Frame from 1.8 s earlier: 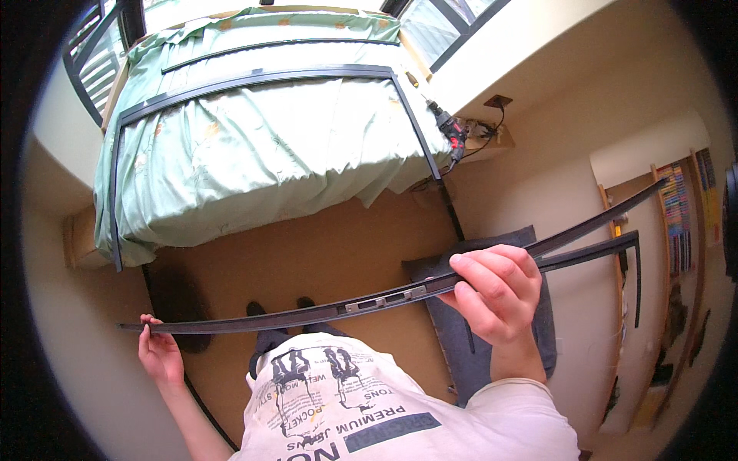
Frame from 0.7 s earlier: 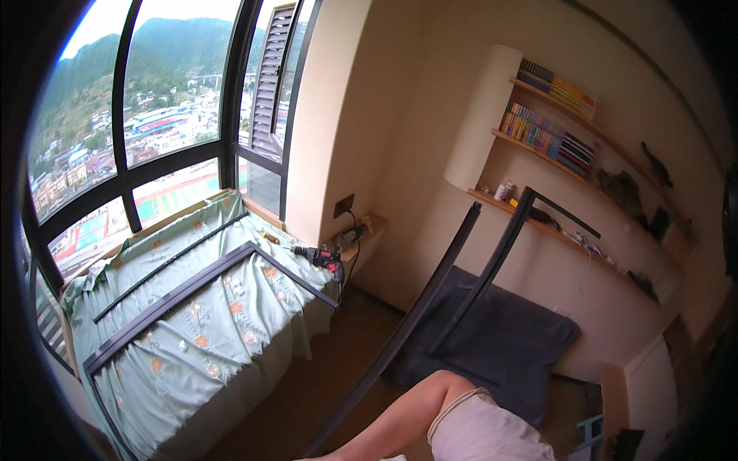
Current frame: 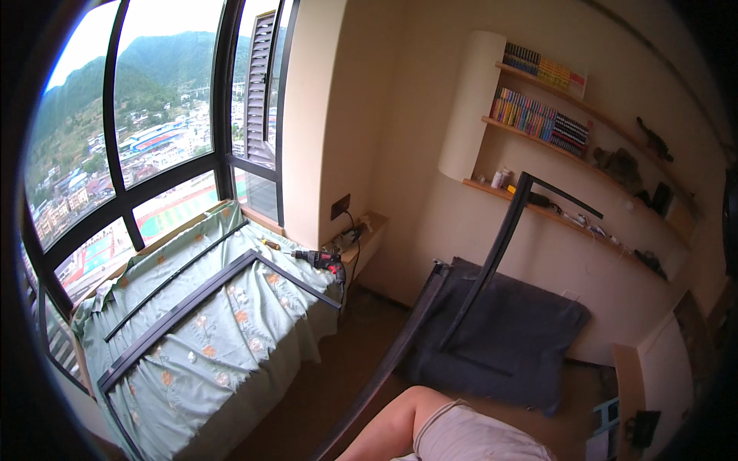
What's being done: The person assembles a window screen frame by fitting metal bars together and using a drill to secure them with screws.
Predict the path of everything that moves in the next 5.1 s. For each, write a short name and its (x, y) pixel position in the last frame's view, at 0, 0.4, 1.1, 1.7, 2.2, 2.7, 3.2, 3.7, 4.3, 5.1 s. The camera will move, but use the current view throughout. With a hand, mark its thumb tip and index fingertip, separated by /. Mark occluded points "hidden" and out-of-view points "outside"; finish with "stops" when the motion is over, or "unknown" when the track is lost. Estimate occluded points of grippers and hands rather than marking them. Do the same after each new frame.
long black metal bar with latch: (375, 386) (386, 395) (341, 451) outside outside outside outside outside outside outside

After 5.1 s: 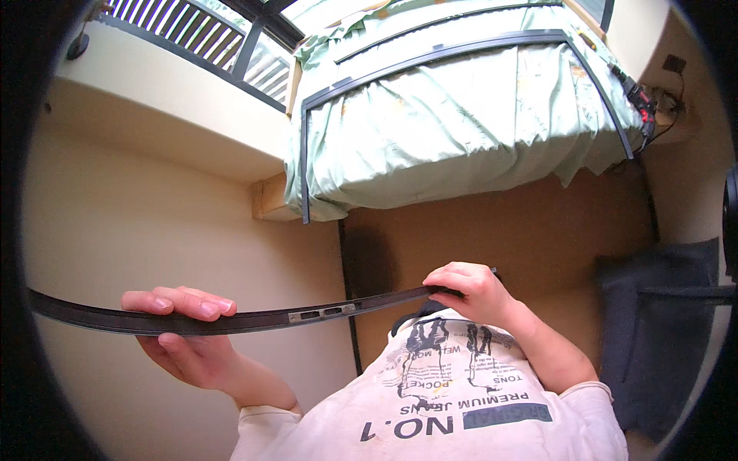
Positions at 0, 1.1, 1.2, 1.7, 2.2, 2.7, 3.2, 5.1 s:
long black metal bar with latch: (323, 312) (421, 300) (425, 297) (437, 287) (433, 291) (426, 301) (428, 304) (430, 189)
left hand: (165, 342)/(161, 304) (302, 283)/(286, 252) (339, 286)/(312, 256) (409, 284)/(394, 265) (401, 288)/(397, 269) (399, 299)/(391, 280) (406, 298)/(399, 282) (412, 189)/(421, 187)
right hand: (437, 298)/(433, 285) (461, 312)/(455, 297) (463, 309)/(459, 294) (472, 300)/(471, 286) (475, 304)/(475, 293) (468, 319)/(453, 302) (473, 320)/(454, 309) (446, 72)/(448, 71)

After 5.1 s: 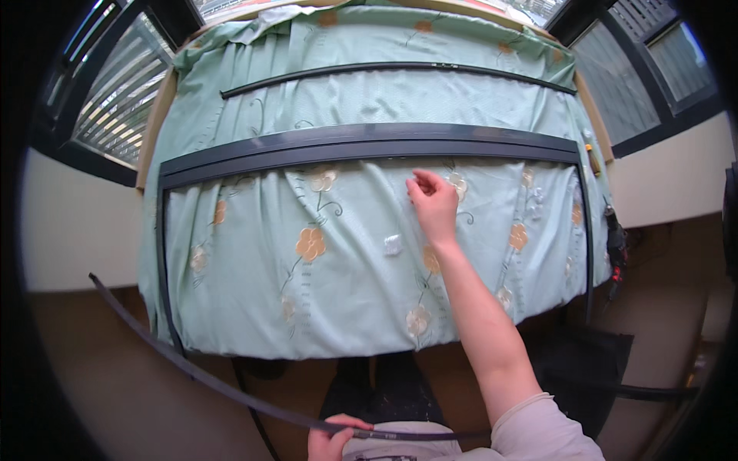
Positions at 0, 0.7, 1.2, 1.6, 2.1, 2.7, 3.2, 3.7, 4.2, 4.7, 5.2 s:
long black metal bar with latch: (381, 434) (235, 352) (288, 381) (287, 418) (286, 453) outside hidden hidden hidden hidden hidden
U-shaped black screen frame: (386, 141) (386, 141) (356, 148) (355, 150) (347, 189) outside hidden hidden hidden hidden hidden
left hand: (354, 430)/(366, 428) (390, 399)/(397, 399) (383, 413)/(392, 410) (369, 430)/(379, 426) outside/(347, 458) outside unknown
right hand: (411, 184)/(413, 179) (402, 170)/(410, 168) (390, 163)/(384, 125) (397, 164)/(393, 130) (431, 219)/(392, 151) unknown

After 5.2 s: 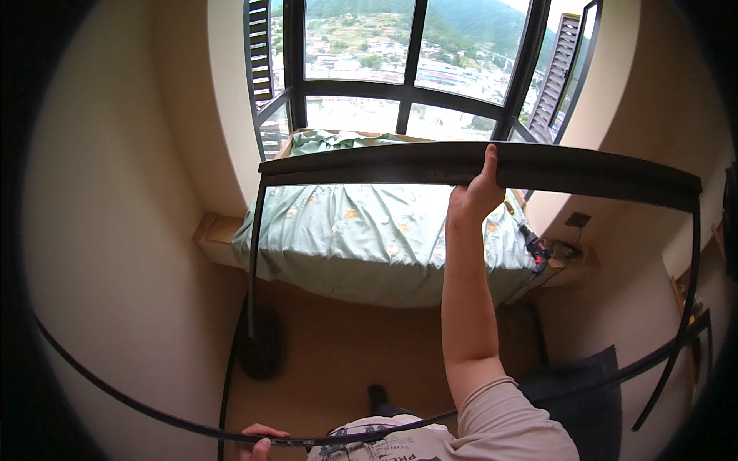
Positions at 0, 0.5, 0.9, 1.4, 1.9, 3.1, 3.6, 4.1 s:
long black metal bar with latch: (302, 441) (308, 348) (305, 275) (349, 252) (439, 252) (340, 211) (332, 208) (312, 243)
U-shaped black screen frame: (461, 163) (419, 173) (409, 166) (402, 173) (395, 184) stops
left hand: (270, 444)/(283, 439) (283, 345)/(294, 345) (269, 267)/(280, 269) (279, 223)/(287, 226) (303, 203)/(308, 210) (320, 197)/(322, 203) (310, 198)/(313, 201) (295, 217)/(303, 218)
right hand: (493, 149)/(495, 149) (455, 158)/(453, 163) (424, 157)/(425, 161) (416, 166)/(417, 171) (408, 179)/(407, 183) (400, 197)/(394, 197) (397, 196)/(394, 197) (415, 251)/(413, 245)

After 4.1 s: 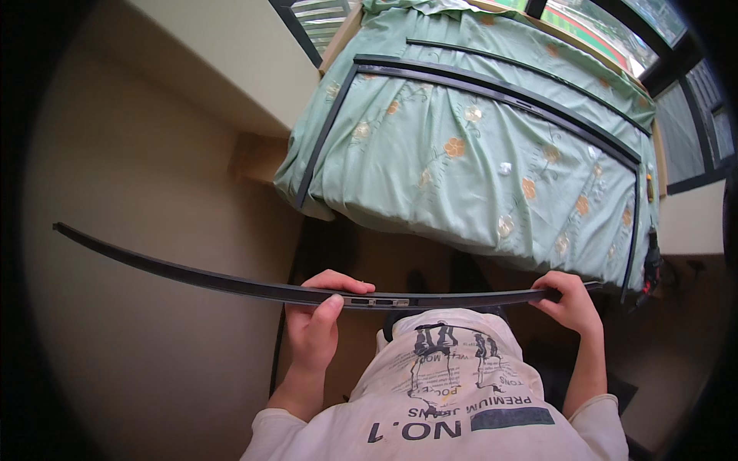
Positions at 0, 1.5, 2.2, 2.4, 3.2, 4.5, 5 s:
long black metal bar with latch: (378, 302) (515, 333) (604, 298) (615, 289) (519, 287) (525, 313) (522, 316)
left hand: (337, 303)/(357, 287) (542, 337)/(544, 334) (400, 217)/(415, 223) (396, 212)/(410, 218) (517, 270)/(515, 259) (574, 316)/(581, 302) (490, 259)/(523, 277)
right hand: (538, 302)/(541, 290) (647, 354)/(647, 345) (667, 321)/(671, 307) (679, 308)/(681, 296) (677, 310)/(676, 301) (653, 327)/(651, 321) (656, 341)/(655, 336)

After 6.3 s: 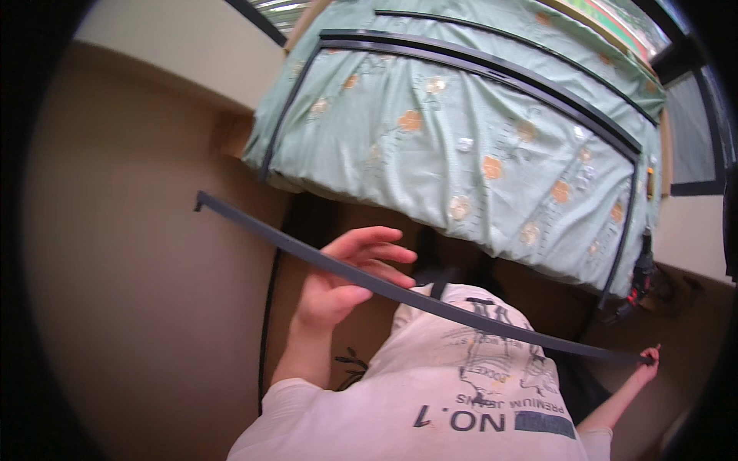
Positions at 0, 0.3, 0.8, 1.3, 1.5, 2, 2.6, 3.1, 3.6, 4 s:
long black metal bar with latch: (461, 316) (499, 314) (527, 309) (516, 299) (502, 286) (511, 202) (513, 71) (522, 66) (529, 50) (529, 50)
left hand: (367, 296)/(390, 230) (316, 263)/(329, 206) (285, 232)/(295, 188) (281, 225)/(284, 194) (275, 216)/(280, 196) (293, 136)/(300, 134) (382, 34)/(386, 35) (435, 34)/(428, 30) (513, 34)/(514, 29) (503, 27)/(503, 17)
right hand: (655, 354)/(658, 344) (665, 346)/(665, 333) (685, 345)/(686, 329) (687, 336)/(685, 326) (675, 324)/(674, 315) (662, 273)/(659, 269) (612, 105)/(610, 107) (605, 102)/(601, 112) (605, 101)/(603, 106) (674, 145)/(664, 136)

